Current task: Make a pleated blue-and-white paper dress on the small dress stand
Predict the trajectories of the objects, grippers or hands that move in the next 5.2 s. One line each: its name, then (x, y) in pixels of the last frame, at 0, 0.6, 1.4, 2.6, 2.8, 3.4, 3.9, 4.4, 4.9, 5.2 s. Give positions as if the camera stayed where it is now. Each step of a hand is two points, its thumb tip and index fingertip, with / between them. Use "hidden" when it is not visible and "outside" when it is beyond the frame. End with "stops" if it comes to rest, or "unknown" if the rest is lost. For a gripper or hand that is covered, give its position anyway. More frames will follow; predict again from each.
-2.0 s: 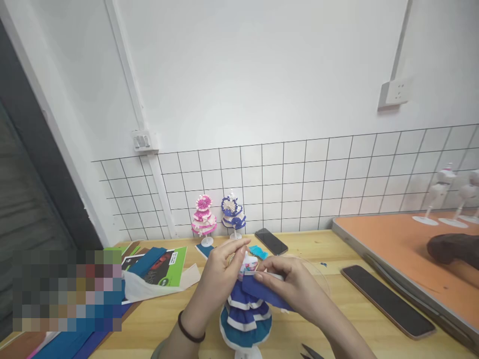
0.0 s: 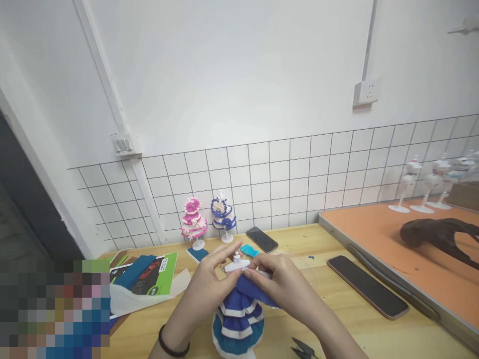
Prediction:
small dress stand with tiered blue-and-white paper dress: (238, 312) (239, 312) (236, 313) (234, 315) (233, 315) (233, 318) (229, 303) (225, 305) (220, 307) (220, 308)
dark blue paper strip with white edge: (254, 289) (254, 289) (252, 291) (249, 294) (249, 294) (250, 297) (245, 285) (241, 291) stops
left hand: (239, 269)/(241, 241) (237, 271)/(242, 244) (238, 271)/(241, 249) (234, 272)/(241, 250) (234, 273)/(241, 252) (237, 274)/(242, 250) (235, 266)/(240, 241) (229, 272)/(234, 250) (226, 276)/(234, 251) (226, 277)/(234, 252)
right hand: (248, 270)/(252, 282) (250, 271)/(257, 284) (250, 272)/(256, 284) (250, 277)/(250, 292) (249, 277)/(249, 293) (249, 280)/(246, 292) (244, 272)/(238, 278) (240, 279)/(237, 287) (238, 278)/(240, 285) (240, 278)/(242, 286)

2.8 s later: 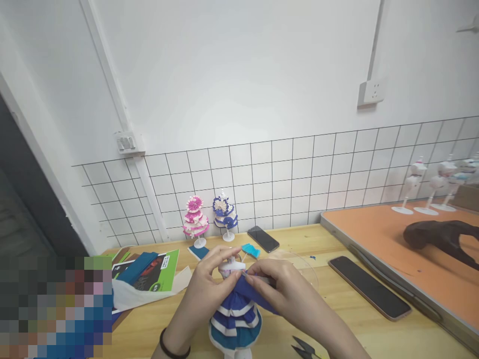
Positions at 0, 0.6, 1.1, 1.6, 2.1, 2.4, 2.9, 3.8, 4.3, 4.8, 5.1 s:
small dress stand with tiered blue-and-white paper dress: (235, 312) (235, 315) (231, 300) (227, 302) (223, 304) (223, 305) (223, 306) (224, 308) stops
dark blue paper strip with white edge: (251, 292) (252, 295) (247, 283) (243, 289) (240, 290) (240, 291) (241, 291) (243, 294) stops
left hand: (236, 271)/(243, 250) (239, 272)/(245, 249) (237, 264)/(242, 240) (231, 270)/(237, 248) (228, 274)/(237, 249) (228, 275)/(236, 251) (230, 274)/(235, 250) (229, 275)/(230, 245) (229, 277)/(235, 252) (231, 279)/(233, 252) (233, 280)/(231, 246)
right hand: (252, 275)/(251, 291) (251, 278)/(248, 290) (246, 270)/(240, 276) (242, 277)/(239, 285) (240, 276)/(242, 283) (242, 276)/(244, 284) (243, 277)/(246, 286) (240, 280)/(242, 291) (243, 280)/(248, 286) (240, 281)/(235, 281) (240, 277)/(231, 274)

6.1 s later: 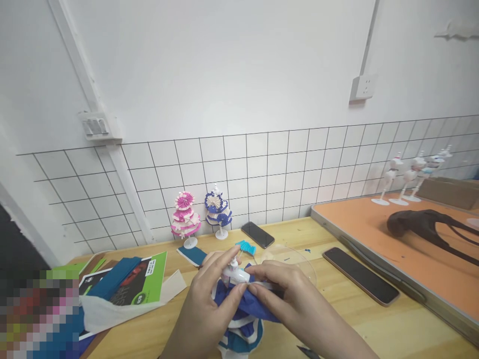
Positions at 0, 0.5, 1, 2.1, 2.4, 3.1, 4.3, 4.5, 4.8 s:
small dress stand with tiered blue-and-white paper dress: (238, 319) (235, 320) (235, 321) (223, 321) (220, 322) (225, 327) (232, 328) stops
dark blue paper strip with white edge: (255, 303) (254, 302) (256, 308) (232, 287) (230, 278) (243, 293) (250, 297) (251, 301) (251, 309)
left hand: (239, 282)/(239, 248) (236, 284)/(235, 256) (235, 284)/(233, 257) (224, 263)/(216, 245) (219, 262)/(215, 248) (227, 272)/(226, 254) (237, 283)/(231, 247) (237, 286)/(229, 246) (236, 297)/(230, 249)
right hand: (252, 286)/(238, 279) (253, 288)/(245, 283) (251, 296)/(245, 276) (244, 308)/(234, 314) (240, 310)/(230, 313) (239, 291)/(238, 264) (242, 302)/(233, 258) (245, 307)/(237, 258) (248, 298)/(243, 285)

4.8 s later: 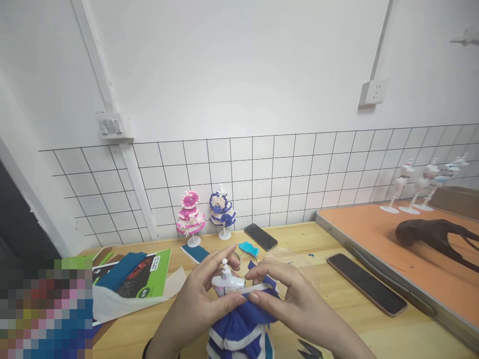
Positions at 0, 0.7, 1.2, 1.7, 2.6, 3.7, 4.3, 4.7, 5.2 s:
small dress stand with tiered blue-and-white paper dress: (237, 325) (236, 328) (237, 327) (237, 329) (241, 336) (240, 315) stops
dark blue paper strip with white edge: (254, 305) (256, 311) (256, 313) (255, 317) (264, 319) (262, 300) stops
left hand: (240, 294)/(235, 247) (237, 301)/(232, 248) (238, 304)/(238, 252) (237, 313)/(240, 257) (229, 340)/(222, 232) (245, 284)/(246, 272) (242, 275)/(248, 271) stops
right hand: (251, 295)/(247, 283) (253, 300)/(247, 299) (252, 297)/(254, 306) (249, 301)/(250, 310) (247, 339)/(235, 289) (257, 278)/(254, 264) (262, 271)/(259, 261) (256, 279)/(264, 295) (257, 277)/(260, 292)

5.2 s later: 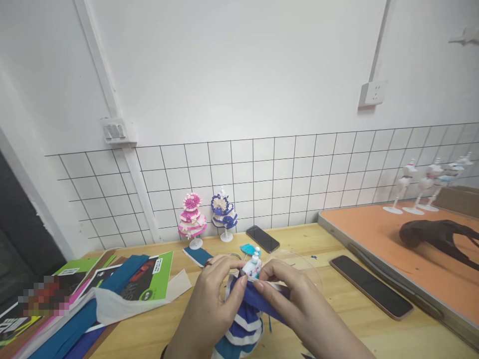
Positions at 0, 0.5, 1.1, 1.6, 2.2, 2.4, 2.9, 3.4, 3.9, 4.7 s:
dark blue paper strip with white edge: (262, 299) (260, 298) (260, 296) (261, 295) (261, 294) (262, 294) (263, 294) (248, 282) (242, 286) (240, 282)
left hand: (244, 277)/(250, 272) (243, 278)/(251, 270) (246, 281)/(250, 274) (244, 277)/(252, 270) (245, 279)/(254, 271) (246, 278)/(255, 270) (249, 275)/(254, 270) (235, 263)/(236, 266) (235, 265)/(236, 270) (233, 264)/(233, 266)
right hand: (259, 279)/(262, 294) (259, 281)/(258, 293) (260, 277)/(260, 292) (259, 280)/(254, 292) (259, 277)/(259, 290) (259, 277)/(260, 289) (260, 276)/(260, 286) (254, 288)/(241, 289) (252, 296)/(239, 295) (248, 304)/(234, 299)

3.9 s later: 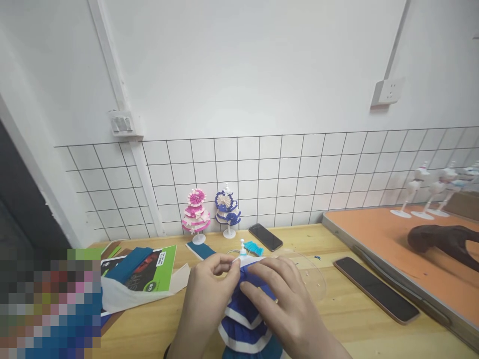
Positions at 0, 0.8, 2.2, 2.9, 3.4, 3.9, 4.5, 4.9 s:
dark blue paper strip with white edge: (249, 282) (247, 278) (263, 299) (267, 299) (264, 295) (264, 295) (263, 302) (260, 300)
left hand: (241, 261)/(242, 266) (240, 260)/(239, 262) (249, 274)/(247, 251) (244, 272)/(244, 262) (243, 272)/(243, 264) (243, 270)/(239, 251) (256, 280)/(246, 256) (251, 277)/(246, 271)
right hand: (260, 292)/(246, 290) (257, 300)/(241, 294) (258, 274)/(255, 279) (265, 284)/(268, 296) (266, 275)/(267, 291) (264, 273)/(270, 294) (259, 279)/(260, 296) (260, 278)/(260, 294)

